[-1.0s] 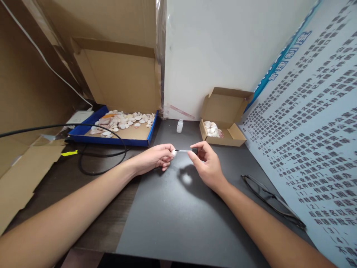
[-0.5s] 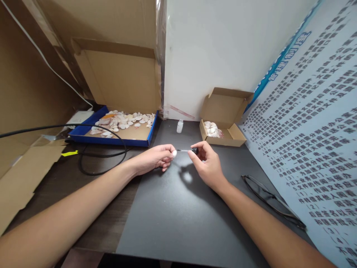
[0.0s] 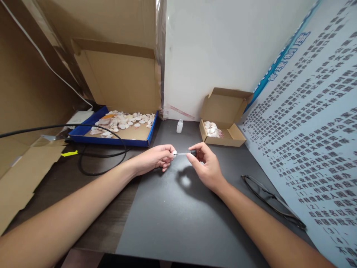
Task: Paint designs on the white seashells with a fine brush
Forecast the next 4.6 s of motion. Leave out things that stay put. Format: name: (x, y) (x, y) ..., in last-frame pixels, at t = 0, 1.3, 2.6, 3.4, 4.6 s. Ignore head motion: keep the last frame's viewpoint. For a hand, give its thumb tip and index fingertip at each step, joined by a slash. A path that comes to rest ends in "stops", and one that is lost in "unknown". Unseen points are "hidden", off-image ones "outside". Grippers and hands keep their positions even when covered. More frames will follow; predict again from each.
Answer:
fine brush with black cap handle: (186, 153) (193, 115) (185, 113) (181, 115) (189, 150)
right hand: (188, 154)/(190, 151) (194, 117)/(194, 115) (182, 114)/(182, 113) (180, 116)/(177, 112) (193, 151)/(191, 144)

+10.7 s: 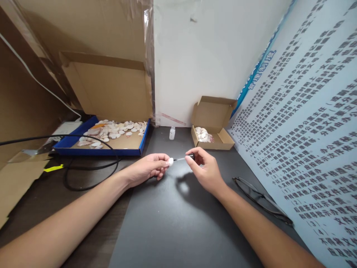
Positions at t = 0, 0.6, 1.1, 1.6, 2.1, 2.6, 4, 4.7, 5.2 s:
right hand: (186, 158)/(186, 157) (185, 161)/(186, 158) (186, 160)/(188, 158) (184, 163)/(187, 160) (183, 163)/(187, 161) (182, 165)/(187, 164) (189, 158)/(193, 159) stops

